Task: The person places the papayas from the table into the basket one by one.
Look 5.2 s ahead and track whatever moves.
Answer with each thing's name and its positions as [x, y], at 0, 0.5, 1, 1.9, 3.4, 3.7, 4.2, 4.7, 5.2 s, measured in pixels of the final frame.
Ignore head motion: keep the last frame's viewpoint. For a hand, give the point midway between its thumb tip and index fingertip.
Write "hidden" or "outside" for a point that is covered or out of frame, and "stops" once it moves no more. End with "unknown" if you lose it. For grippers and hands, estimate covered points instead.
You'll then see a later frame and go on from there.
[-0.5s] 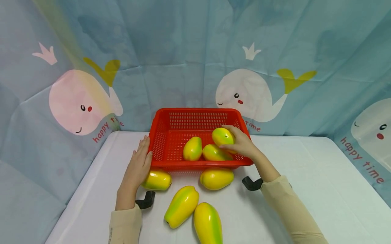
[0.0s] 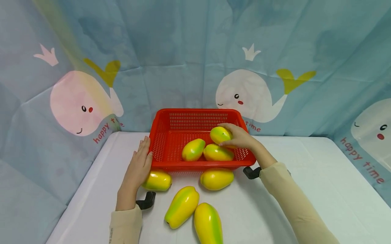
right hand: [215, 135] [211, 135] [212, 138] [211, 136] [223, 167] [221, 181] [214, 198] [208, 206] [204, 213]

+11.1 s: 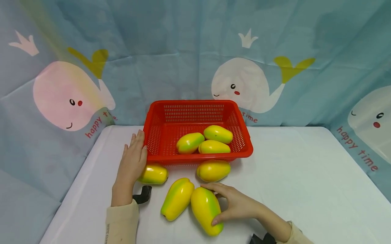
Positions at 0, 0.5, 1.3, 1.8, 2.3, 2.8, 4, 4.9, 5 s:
yellow-green papaya: [206, 211] [207, 200] [202, 183] [196, 168] [191, 156] [183, 143] [163, 136] [166, 144] [166, 145]
right hand: [201, 205] [202, 194] [198, 178] [193, 163] [188, 150] [180, 137] [158, 131] [159, 136] [160, 136]

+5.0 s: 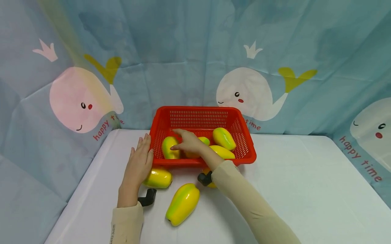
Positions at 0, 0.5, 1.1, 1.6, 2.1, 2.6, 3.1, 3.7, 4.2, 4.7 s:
mostly yellow papaya: [211, 178] [211, 178] [211, 178] [211, 178] [211, 178] [211, 178] [211, 178] [218, 178] [214, 184] [215, 187]
right hand: [166, 139] [173, 137] [195, 141] [218, 162] [229, 175] [234, 176] [235, 175] [227, 177] [215, 181] [211, 184]

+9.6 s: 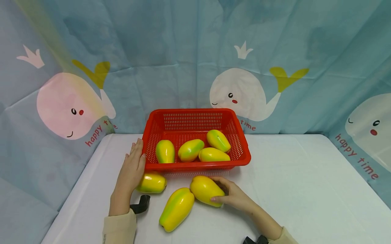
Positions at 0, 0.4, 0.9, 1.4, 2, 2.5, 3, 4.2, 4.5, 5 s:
mostly yellow papaya: [207, 191] [208, 191] [208, 191] [207, 191] [206, 184] [202, 170] [199, 151] [190, 146] [186, 150] [186, 155]
right hand: [205, 189] [205, 189] [206, 189] [206, 189] [205, 181] [202, 168] [198, 149] [186, 145] [183, 149] [183, 154]

